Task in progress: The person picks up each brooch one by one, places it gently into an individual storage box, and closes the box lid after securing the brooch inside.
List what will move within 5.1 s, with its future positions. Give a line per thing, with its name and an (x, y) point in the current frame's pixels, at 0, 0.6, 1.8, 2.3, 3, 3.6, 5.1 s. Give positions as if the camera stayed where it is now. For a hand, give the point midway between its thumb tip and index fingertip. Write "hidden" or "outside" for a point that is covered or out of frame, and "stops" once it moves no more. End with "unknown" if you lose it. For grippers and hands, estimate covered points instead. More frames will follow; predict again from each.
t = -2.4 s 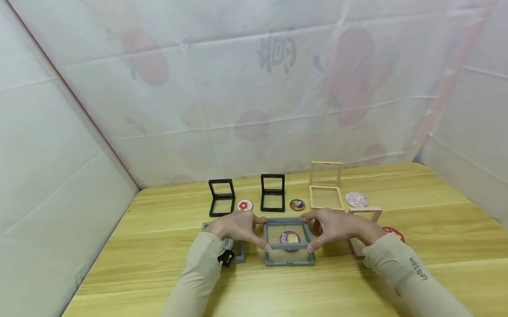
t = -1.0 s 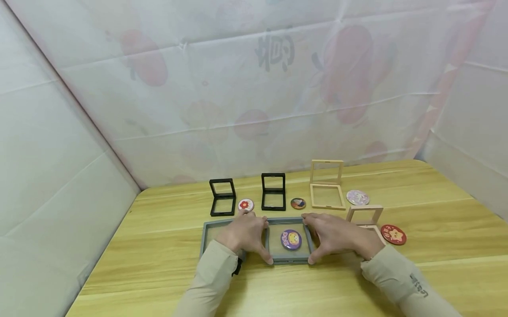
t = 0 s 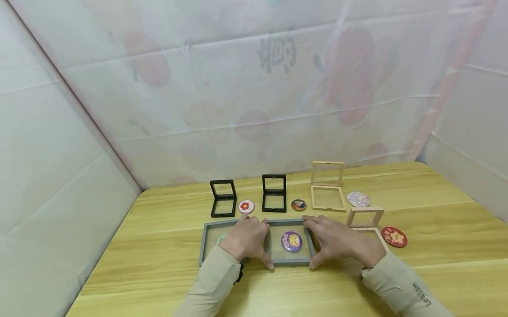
left hand: (272, 257) (273, 256) (276, 250) (276, 255) (307, 239) (330, 246) (353, 252)
right hand: (310, 249) (310, 249) (309, 244) (310, 244) (327, 236) (343, 231) (366, 235)

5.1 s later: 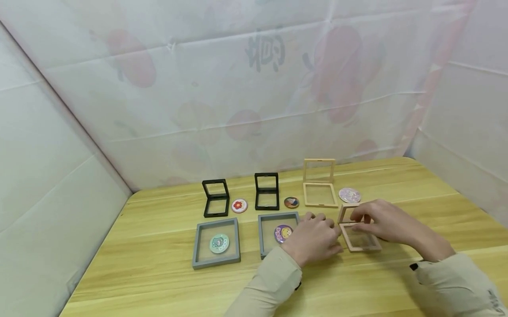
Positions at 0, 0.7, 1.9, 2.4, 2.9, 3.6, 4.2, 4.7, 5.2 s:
left hand: (345, 247) (347, 248) (352, 254) stops
right hand: (357, 230) (368, 231) (381, 232) (388, 232) (389, 233) (388, 234) (388, 232) (387, 231) (381, 233)

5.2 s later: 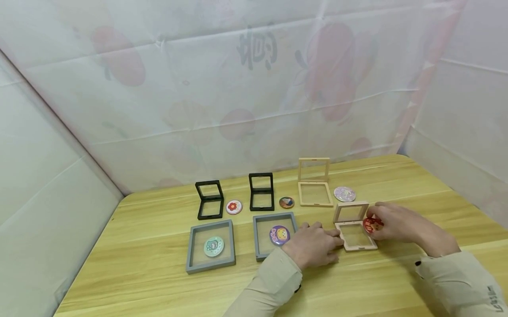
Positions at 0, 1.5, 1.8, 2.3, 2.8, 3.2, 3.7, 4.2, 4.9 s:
red round brooch with star: (373, 225) (366, 230) (365, 231) (362, 232) (358, 233) (356, 233) stops
right hand: (377, 232) (371, 236) (371, 237) (368, 237) (363, 239) (361, 239) (361, 239) (362, 237) (374, 225)

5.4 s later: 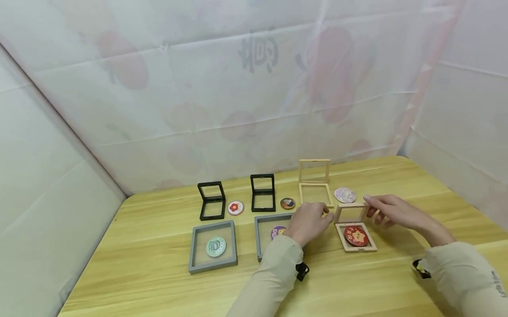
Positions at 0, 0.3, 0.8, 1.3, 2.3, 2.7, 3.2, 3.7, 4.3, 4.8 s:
left hand: (337, 216) (338, 217) (343, 216) (346, 214) (349, 221) (351, 226) (352, 226) (352, 228) (345, 240) (349, 245)
right hand: (372, 208) (371, 209) (368, 213) (369, 215) (370, 223) (371, 226) (371, 227) (371, 229) (368, 233) (367, 236)

